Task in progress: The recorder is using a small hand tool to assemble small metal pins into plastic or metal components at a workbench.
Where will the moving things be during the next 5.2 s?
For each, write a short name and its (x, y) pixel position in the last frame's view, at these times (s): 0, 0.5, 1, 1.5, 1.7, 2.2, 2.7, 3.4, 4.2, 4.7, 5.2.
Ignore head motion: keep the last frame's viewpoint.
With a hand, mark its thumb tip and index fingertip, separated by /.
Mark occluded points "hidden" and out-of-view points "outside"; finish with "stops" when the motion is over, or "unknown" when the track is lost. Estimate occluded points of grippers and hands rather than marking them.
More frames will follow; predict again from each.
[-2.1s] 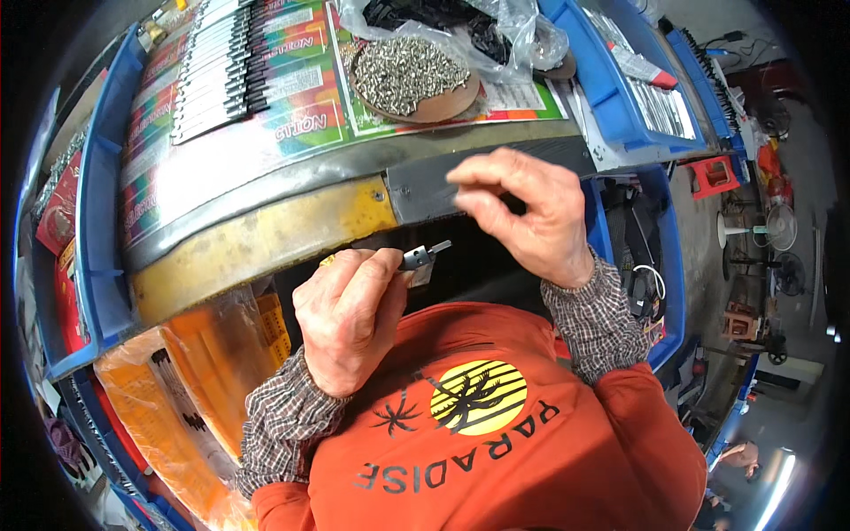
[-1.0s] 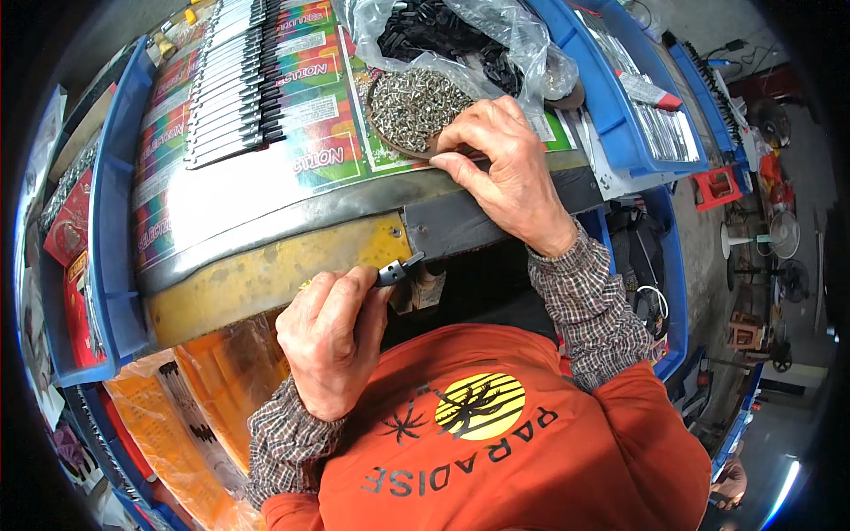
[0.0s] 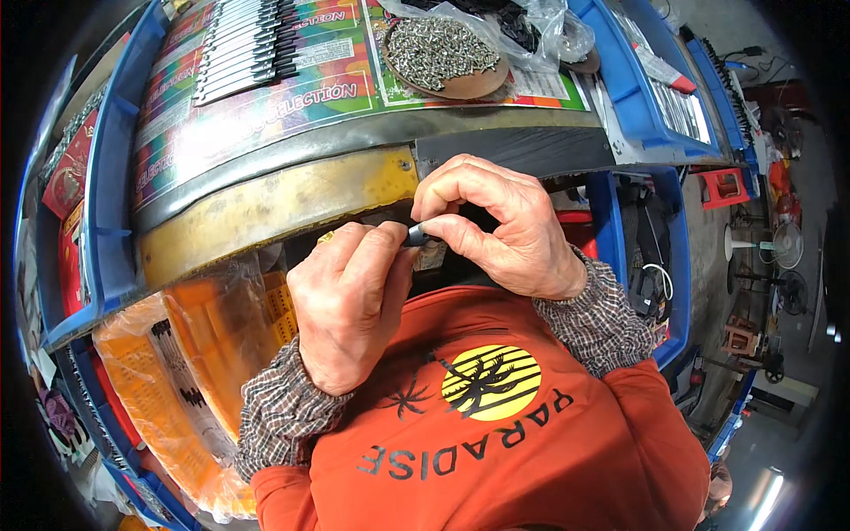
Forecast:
metal compass with black plastic head: (416, 235) (415, 236) (424, 223) (395, 213) (395, 214) (396, 217) (400, 222) (410, 232) (406, 232) (427, 232) (431, 232)
left hand: (402, 255)/(399, 234) (401, 255)/(402, 234) (398, 243)/(402, 221) (377, 233)/(375, 214) (376, 233)/(376, 217) (380, 240)/(378, 219) (383, 247)/(381, 228) (397, 251)/(392, 235) (395, 249)/(395, 228) (413, 250)/(415, 229) (410, 251)/(411, 232)
right hand: (430, 223)/(433, 214) (430, 235)/(432, 218) (444, 198)/(452, 175) (448, 108)/(450, 88) (447, 107)/(447, 90) (446, 106)/(448, 91) (461, 105)/(468, 98) (430, 228)/(436, 214) (434, 254)/(425, 235) (438, 233)/(441, 217) (442, 222)/(426, 221)

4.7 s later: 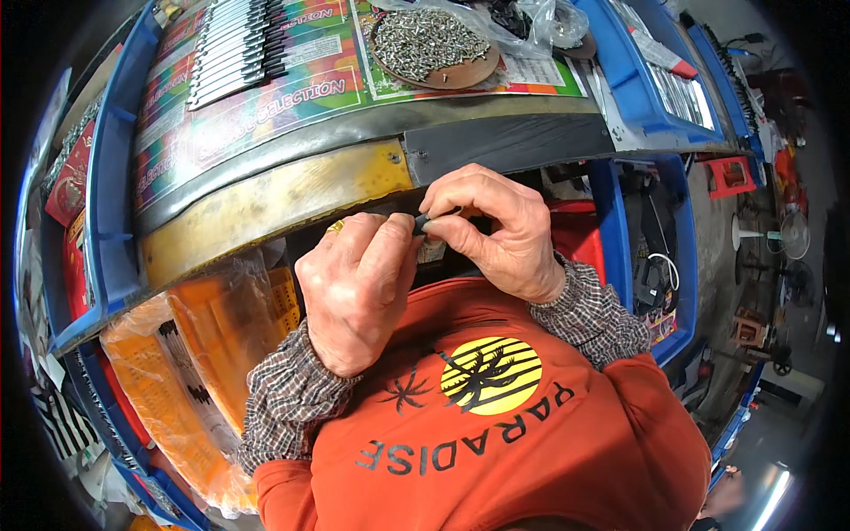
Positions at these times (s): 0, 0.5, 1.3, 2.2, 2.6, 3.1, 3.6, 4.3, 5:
metal compass with black plastic head: (420, 224) (424, 225) (416, 220) (380, 172) (242, 35) (245, 5) outside hidden hidden
left hand: (407, 243)/(407, 222) (404, 244)/(403, 225) (402, 236)/(401, 218) (354, 188)/(355, 173) (233, 48)/(226, 37) (236, 9)/outside (244, 0)/outside outside (87, 208)/(87, 209)
right hand: (430, 225)/(433, 210) (435, 215)/(419, 214) (423, 210)/(416, 215) (430, 171)/(430, 137) (429, 147)/(430, 126) (430, 170)/(432, 139) (426, 164)/(431, 145) (442, 146)/(440, 133) (446, 132)/(442, 125)

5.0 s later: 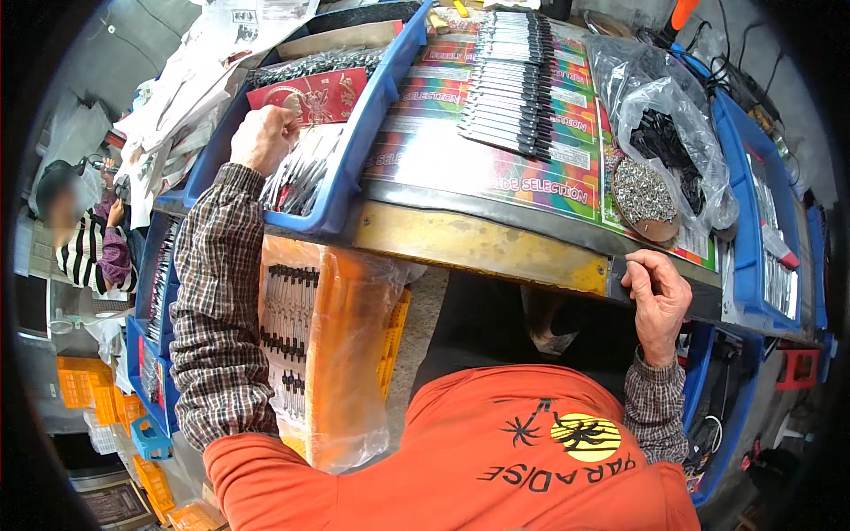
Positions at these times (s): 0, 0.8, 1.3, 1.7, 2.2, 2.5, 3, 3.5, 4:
left hand: (292, 130)/(290, 131) (277, 146)/(277, 141) (249, 136)/(247, 133) (247, 140)/(248, 133) (241, 125)/(242, 118) (271, 97)/(265, 91) (308, 92)/(309, 74) (389, 154)/(393, 146) (447, 196)/(448, 191)
right hand: (630, 265)/(629, 258) (632, 263)/(630, 259) (645, 279)/(650, 273) (742, 275)/(744, 270) (765, 268)/(767, 267) (761, 249)/(760, 246) (762, 242)/(759, 245) (764, 247)/(764, 251) (771, 248)/(774, 241)

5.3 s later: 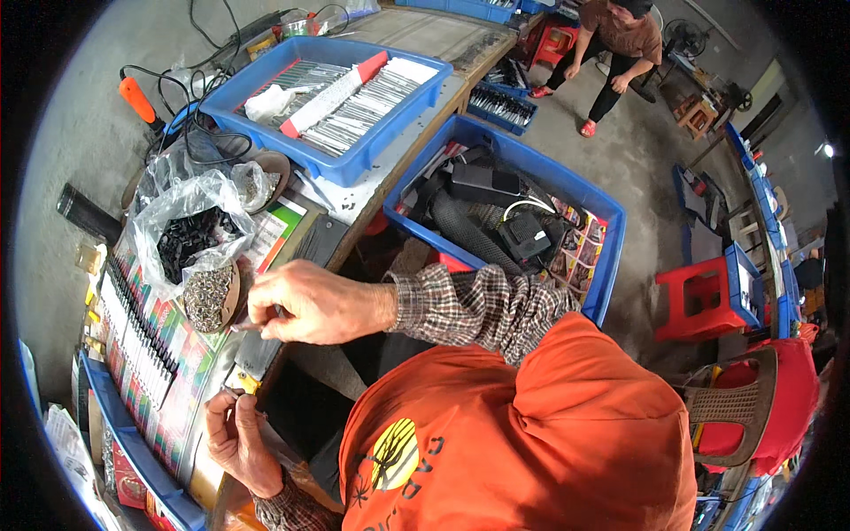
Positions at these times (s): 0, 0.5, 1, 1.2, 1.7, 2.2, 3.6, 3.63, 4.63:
thin metal compass leg: (236, 397) (269, 383) (274, 381) (274, 384) (280, 379) (281, 381) (285, 384) (285, 384) (280, 392)
thin metal compass leg: (255, 325) (288, 357) (287, 364) (288, 369) (286, 374) (288, 376) (290, 377) (290, 377) (278, 384)
left hand: (241, 398)/(235, 394) (274, 386)/(267, 376) (273, 382)/(272, 374) (274, 383)/(274, 377) (279, 381)/(278, 371) (280, 383)/(279, 373) (282, 384)/(283, 377) (283, 384)/(283, 378) (289, 395)/(280, 386)
right hand: (267, 337)/(266, 324) (292, 371)/(288, 366) (290, 375)/(273, 363) (293, 384)/(274, 370) (295, 392)/(261, 363) (297, 393)/(263, 366) (298, 393)/(262, 365) (298, 394)/(261, 365) (277, 393)/(280, 385)

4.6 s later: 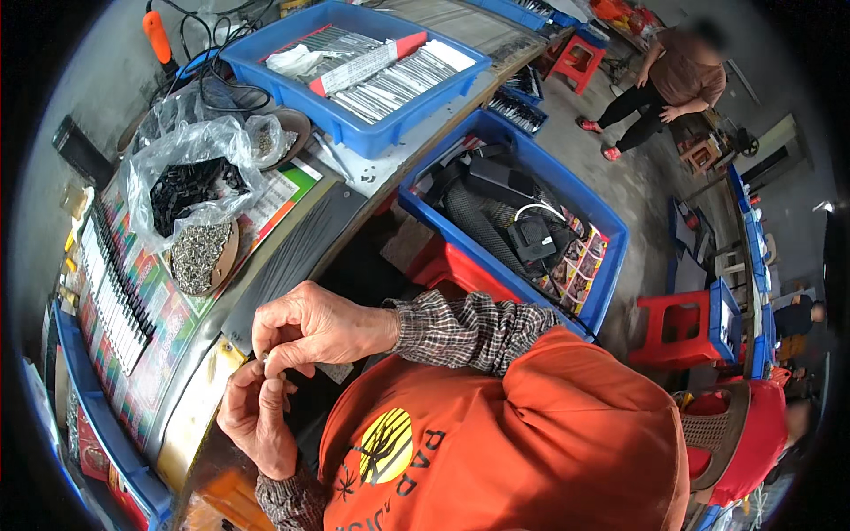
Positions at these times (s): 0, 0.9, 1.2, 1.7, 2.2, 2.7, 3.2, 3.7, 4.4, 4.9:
thin metal compass leg: (268, 369) (269, 362) (267, 361) (275, 360) (260, 367) (245, 365) (243, 367) (270, 376) (274, 422) hidden
thin metal compass leg: (270, 361) (272, 357) (270, 356) (276, 358) (264, 368) (249, 367) (246, 369) (273, 377) (277, 423) hidden
left hand: (278, 374)/(269, 362) (271, 367)/(268, 369) (273, 368)/(267, 364) (280, 372)/(273, 370) (265, 372)/(255, 368) (249, 375)/(241, 371) (246, 377)/(240, 374) (279, 385)/(265, 379) (279, 424)/(272, 422) (285, 412)/(283, 413)
right hand: (269, 371)/(272, 362) (266, 369)/(275, 358) (266, 368)/(274, 357) (272, 367)/(278, 356) (244, 281)/(243, 271) (238, 181)/(242, 172) (225, 188)/(231, 189) (237, 167)/(237, 153) (248, 332)/(237, 330) (313, 388)/(304, 383)

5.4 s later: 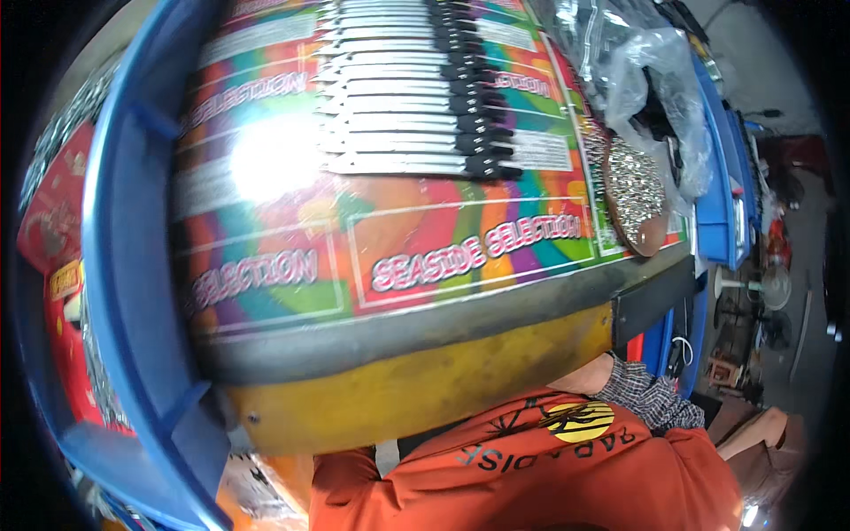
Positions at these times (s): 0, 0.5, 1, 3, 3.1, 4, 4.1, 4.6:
thin metal compass leg: hidden hidden hidden (563, 468) (545, 471) (536, 447) (541, 441) (548, 435)
thin metal compass leg: hidden hidden hidden (564, 470) (545, 474) (537, 450) (540, 445) (548, 438)
white foam sheet: hidden hidden hidden (663, 298) (670, 290) (736, 249) (764, 261) (799, 348)
left hand: (343, 268)/(337, 262) (330, 333)/(328, 327) (364, 358)/(365, 348) (557, 473)/(571, 468) (542, 476)/(563, 464) (531, 452)/(539, 446) (533, 447)/(543, 442) (536, 441)/(551, 438)
right hand: (531, 363)/(513, 344) (527, 364)/(509, 342) (480, 382)/(491, 375) (732, 335)/(747, 318) (741, 340)/(755, 322) (769, 344)/(769, 335) (767, 343)/(765, 334) (759, 325)/(759, 314)

